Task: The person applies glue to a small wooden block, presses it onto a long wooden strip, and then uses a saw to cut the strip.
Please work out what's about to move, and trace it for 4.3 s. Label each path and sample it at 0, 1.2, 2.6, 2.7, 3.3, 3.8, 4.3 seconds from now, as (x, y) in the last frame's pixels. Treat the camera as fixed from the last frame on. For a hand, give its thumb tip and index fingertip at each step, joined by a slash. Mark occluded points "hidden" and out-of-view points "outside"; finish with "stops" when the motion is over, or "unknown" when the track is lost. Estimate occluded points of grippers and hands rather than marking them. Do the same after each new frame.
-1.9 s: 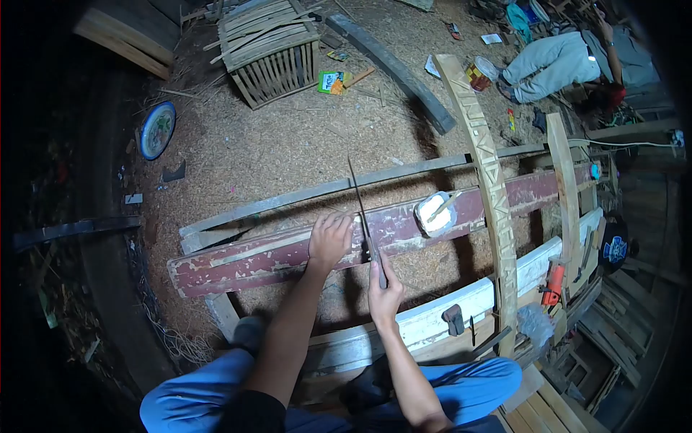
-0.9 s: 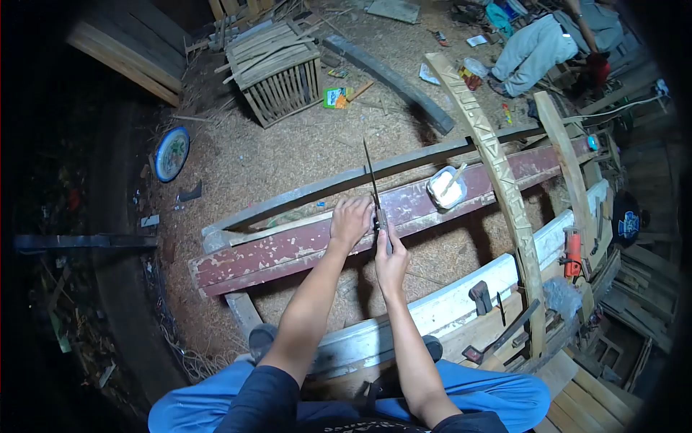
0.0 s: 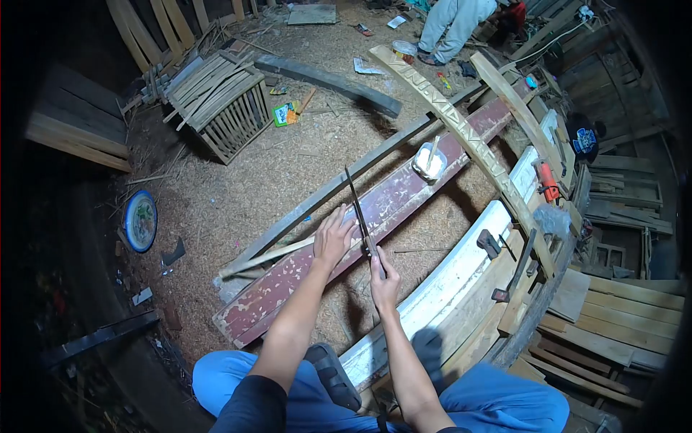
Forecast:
hand saw: (362, 225) (353, 245) (335, 256) (335, 253) (334, 257) stops
long thin wooden strip: (294, 247) (284, 261) (270, 261) stops
left hand: (352, 224)/(349, 219) (340, 241)/(333, 239) (323, 226)/(317, 226) stops
right hand: (375, 255)/(379, 244) (360, 274)/(363, 262) (343, 286)/(351, 272) (342, 283)/(349, 270) (340, 287)/(348, 273) (342, 292)/(349, 278) (346, 293)/(352, 279)

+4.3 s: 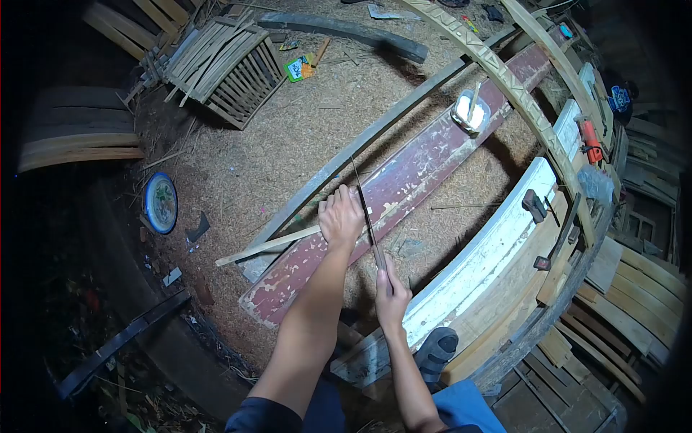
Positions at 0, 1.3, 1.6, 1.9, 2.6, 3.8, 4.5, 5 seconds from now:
hand saw: (371, 231) (368, 223) (369, 226) (372, 236) (373, 243) (368, 222) (368, 224) (365, 212)
right hand: (383, 270)/(389, 253) (377, 259)/(384, 243) (381, 261)/(387, 245) (379, 268)/(388, 252) (385, 279)/(393, 265) (379, 257)/(385, 242) (376, 255)/(382, 241) (374, 248)/(382, 231)

